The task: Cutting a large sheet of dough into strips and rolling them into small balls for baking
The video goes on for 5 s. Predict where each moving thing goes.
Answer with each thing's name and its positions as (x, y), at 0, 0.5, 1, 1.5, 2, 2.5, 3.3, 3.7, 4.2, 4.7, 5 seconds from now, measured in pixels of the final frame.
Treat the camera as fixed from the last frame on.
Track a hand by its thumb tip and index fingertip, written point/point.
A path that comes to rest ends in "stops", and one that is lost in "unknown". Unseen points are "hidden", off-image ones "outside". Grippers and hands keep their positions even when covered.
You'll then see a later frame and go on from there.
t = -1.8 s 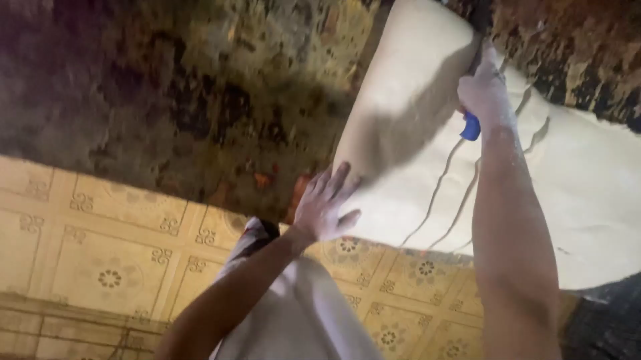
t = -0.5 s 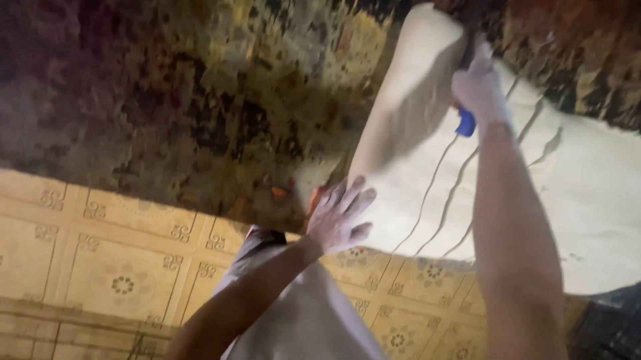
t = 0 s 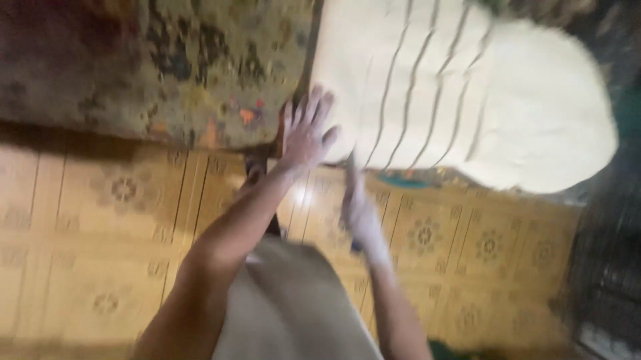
blue-handled knife: (354, 190) (366, 97) outside (325, 216) (372, 157) (377, 88) outside (315, 92) (334, 179) outside (346, 24)
long dough strip: hidden hidden hidden (329, 64) (343, 26) (333, 0) outside (302, 42) (303, 44) outside (296, 17)
left hand: (337, 129)/(332, 96) (324, 118)/(328, 86) (322, 99)/(321, 70) (317, 128)/(316, 102) (347, 94)/(356, 71) outside (303, 107)/(311, 92) (282, 140)/(289, 130) (274, 140)/(284, 131) (285, 103)/(280, 79) (281, 115)/(276, 91)
right hand: (342, 190)/(353, 160) (354, 107)/(371, 74) outside (324, 225)/(324, 177) (362, 168)/(386, 140) (368, 89)/(396, 61) outside (318, 104)/(323, 97) (329, 205)/(346, 165) outside (343, 32)/outside

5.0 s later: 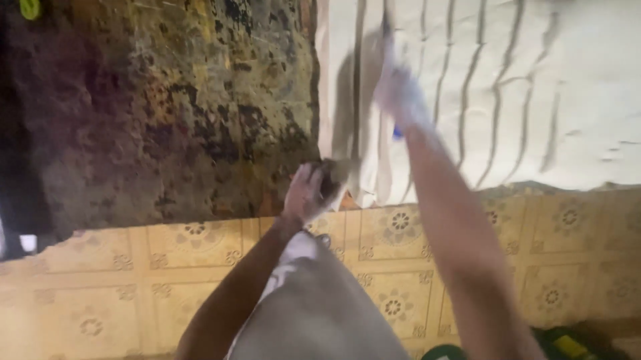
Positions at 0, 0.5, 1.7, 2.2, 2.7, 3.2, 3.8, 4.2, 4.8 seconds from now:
blue-handled knife: (389, 65) (390, 290) (478, 139) stops
long dough strip: (339, 90) (343, 132) (290, 114) (345, 138) (286, 120) (315, 154) (362, 133) (366, 128) (371, 118)
left hand: (339, 186)/(330, 166) (329, 197)/(313, 180) (225, 155)/(214, 131) (267, 207)/(231, 177) (184, 124)/(137, 104) (217, 212)/(202, 201) (253, 220)/(246, 209) (239, 217)/(243, 220) (249, 210)/(259, 222)
right hand: (390, 85)/(395, 43) (393, 320)/(398, 291) (328, 166)/(337, 136) (417, 107)/(410, 81) (191, 134)/(183, 107) (242, 212)/(220, 180) (280, 239)/(247, 215) (272, 240)/(238, 206) (271, 231)/(278, 226)

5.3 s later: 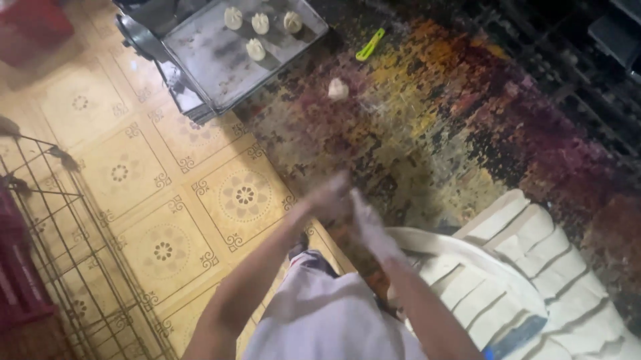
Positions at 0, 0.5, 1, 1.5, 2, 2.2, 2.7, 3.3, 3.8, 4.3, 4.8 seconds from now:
long dough strip: (466, 252) (474, 254) (482, 258) (478, 256) (481, 260) (481, 258) (479, 262) (475, 264) (489, 264) (475, 261) (490, 266)
small dough ball: hidden hidden (344, 155) (339, 82) stops
small dough ball: hidden hidden hidden hidden (349, 164) (360, 85) stops
small dough ball: hidden hidden hidden hidden hidden hidden hidden (345, 180) (349, 98) stops
small dough ball: hidden hidden hidden hidden hidden hidden hidden hidden hidden (353, 182) (347, 113)
left hand: (356, 203)/(349, 175) (353, 205)/(347, 216) (363, 176)/(349, 153) (367, 211)/(358, 221) (366, 182)/(349, 155) (376, 229)/(368, 206) (381, 222)/(375, 225) (366, 181)/(350, 178) (388, 232)/(383, 233) (368, 181)/(359, 181) (396, 241)/(395, 224)
right hand: (352, 230)/(355, 194) (358, 234)/(355, 218) (356, 217)/(361, 209) (363, 242)/(369, 213) (356, 226)/(363, 225) (371, 240)/(372, 206) (375, 255)/(389, 219) (353, 254)/(357, 248) (398, 260)/(396, 226) (352, 258)/(357, 250) (409, 258)/(403, 241)

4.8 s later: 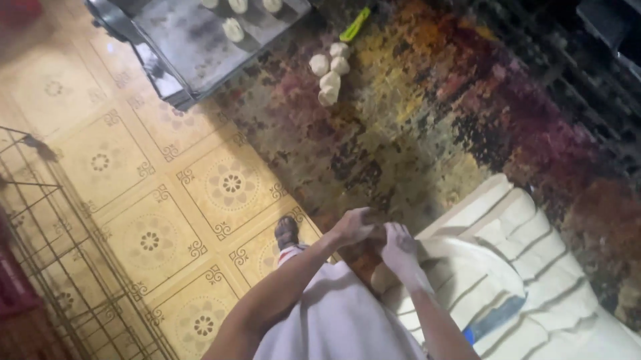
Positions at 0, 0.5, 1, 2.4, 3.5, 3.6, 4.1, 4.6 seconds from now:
long dough strip: (469, 250) (469, 251) (470, 256) (445, 252) (391, 230) (395, 231) (404, 231) (396, 241)
small dough ball: hidden (367, 209) (362, 76) stops
small dough ball: hidden hidden hidden hidden hidden (335, 199) (347, 99) (347, 99)
left hand: (377, 227)/(376, 210) (378, 206)/(366, 214) (374, 235)/(375, 208) (378, 251)/(383, 232) (336, 203)/(328, 213) (340, 195)/(332, 206) (341, 223)/(342, 212) (354, 210)/(345, 219)
right hand: (391, 244)/(384, 227) (377, 235)/(377, 233) (375, 235)/(372, 206) (488, 279)/(510, 263) (340, 229)/(340, 227) (341, 227)/(346, 228) (348, 240)/(348, 210) (353, 234)/(360, 216)

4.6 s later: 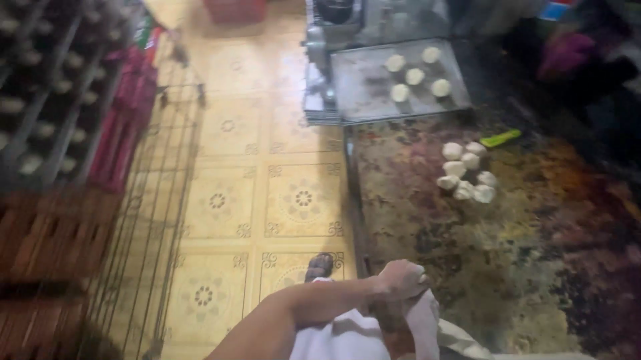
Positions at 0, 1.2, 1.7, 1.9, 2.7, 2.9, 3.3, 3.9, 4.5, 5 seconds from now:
long dough strip: (450, 335) (439, 326) (443, 298) (435, 304) (440, 306) (441, 320) (434, 331) (454, 292) (424, 312) (420, 297)
small dough ball: (419, 273) (504, 216) stops
small dough ball: hidden (423, 276) (448, 218) (475, 207) stops
left hand: (428, 280)/(413, 283) (433, 282)/(415, 285) (447, 275)/(453, 239) (423, 292)/(422, 289) (445, 246)/(436, 246) (442, 282)/(447, 263) (440, 287)/(430, 284) (457, 254)/(455, 236) (433, 277)/(419, 277) (422, 288)/(425, 277)
right hand: (407, 302)/(422, 292) (405, 306)/(426, 289) (434, 281)/(460, 270) (411, 297)/(433, 276) (429, 287)/(436, 296) (421, 293)/(445, 270) (417, 307)/(438, 292) (435, 292)/(452, 275) (417, 296)/(424, 292) (412, 307)/(426, 276)

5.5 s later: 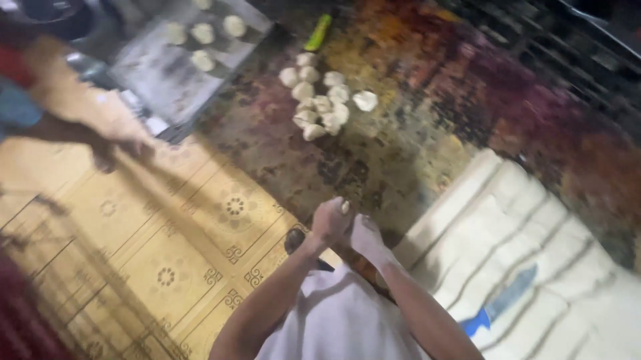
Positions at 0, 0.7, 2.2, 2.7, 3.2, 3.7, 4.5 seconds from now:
long dough strip: (448, 205) (448, 205) (371, 210) (401, 239) (419, 219) (413, 230) (424, 233)
left hand: (350, 212)/(342, 211) (350, 238)/(353, 233) (339, 228)/(338, 200) (360, 240)/(362, 222) (357, 190)/(358, 168) (319, 222)/(319, 214) (351, 222)/(345, 232)
right hand: (374, 226)/(368, 225) (351, 235)/(369, 217) (395, 243)/(432, 237) (428, 262)/(433, 243) (357, 201)/(372, 180) (340, 239)/(340, 215) (359, 253)/(360, 247)

